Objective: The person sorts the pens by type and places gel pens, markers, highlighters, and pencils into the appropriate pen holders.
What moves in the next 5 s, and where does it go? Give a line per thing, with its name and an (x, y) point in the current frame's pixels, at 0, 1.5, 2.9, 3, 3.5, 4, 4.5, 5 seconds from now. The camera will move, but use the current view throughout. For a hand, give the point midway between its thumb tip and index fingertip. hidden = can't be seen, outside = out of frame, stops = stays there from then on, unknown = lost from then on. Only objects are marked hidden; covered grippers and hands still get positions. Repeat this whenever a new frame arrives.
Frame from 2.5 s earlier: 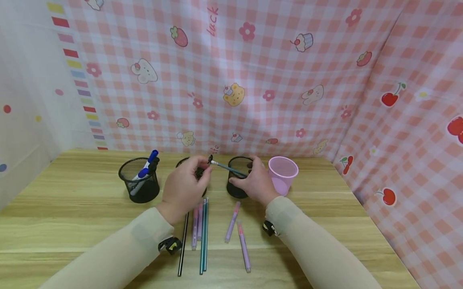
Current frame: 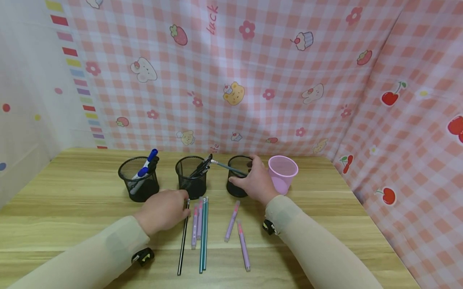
black pencil: (184, 238) (169, 238) (172, 235) (172, 235) (175, 231) (188, 209) (197, 188) (200, 168)
left hand: (189, 206) (188, 206) (189, 198) (189, 196) (188, 190) (189, 173) (184, 158) (181, 148)

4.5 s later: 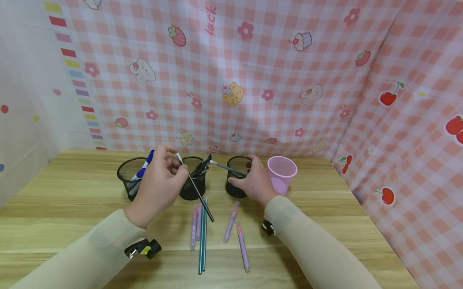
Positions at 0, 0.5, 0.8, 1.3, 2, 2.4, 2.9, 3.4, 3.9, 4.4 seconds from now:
black pencil: (196, 189) (199, 168) (203, 164) (208, 159) (220, 163) (228, 168) (234, 172) stops
left hand: (183, 159) (179, 148) (180, 146) (184, 144) (199, 148) (209, 154) (217, 160) (218, 163) (223, 170) (225, 185)

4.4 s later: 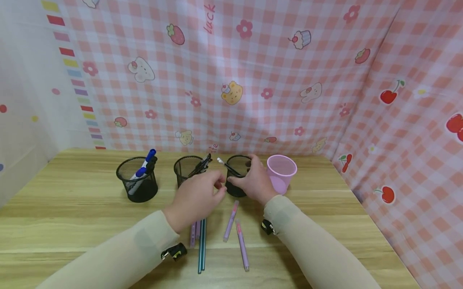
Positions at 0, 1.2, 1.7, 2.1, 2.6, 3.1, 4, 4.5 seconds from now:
left hand: (225, 184) (204, 212) (204, 210) (204, 211) (203, 215) (203, 214) (204, 211) (205, 201)

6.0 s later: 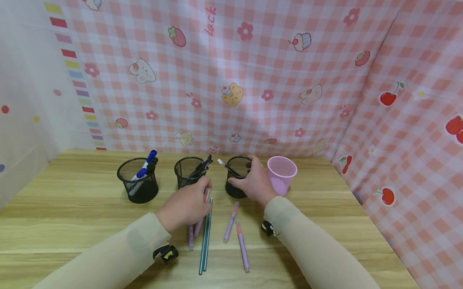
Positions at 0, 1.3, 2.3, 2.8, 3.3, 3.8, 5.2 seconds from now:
purple highlighter with pink cap: (202, 215) (204, 166) (217, 179) (222, 197) (225, 206) (224, 222) (225, 230)
left hand: (210, 194) (199, 156) (213, 165) (222, 179) (224, 185) (225, 201) (207, 206)

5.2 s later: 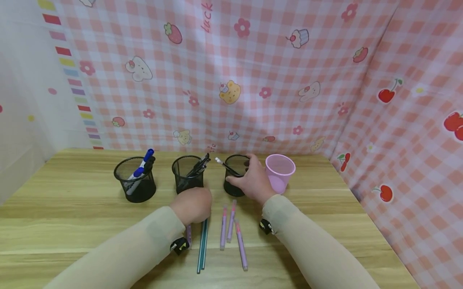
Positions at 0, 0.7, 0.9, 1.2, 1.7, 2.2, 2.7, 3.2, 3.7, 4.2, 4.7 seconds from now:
teal pencil: (202, 236) (202, 236) (202, 236) (201, 236) (202, 236) (218, 191) (214, 148) (228, 166) (231, 169) stops
left hand: (206, 205) (204, 208) (205, 208) (206, 206) (208, 199) (214, 158) (198, 132) (214, 149) (219, 165) (221, 195) (214, 205)

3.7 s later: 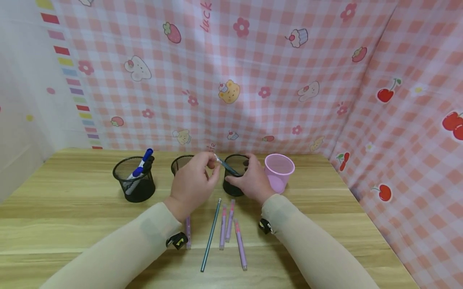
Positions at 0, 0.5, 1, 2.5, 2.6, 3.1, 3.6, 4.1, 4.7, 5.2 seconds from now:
teal pencil: (211, 235) (211, 235) (206, 233) (207, 237) (207, 237) (205, 229) (217, 201) (219, 162) (220, 156) (225, 161)
left hand: (219, 164) (221, 195) (214, 205) (212, 205) (212, 205) (216, 193) (218, 165) (204, 141) (202, 139) (209, 147)

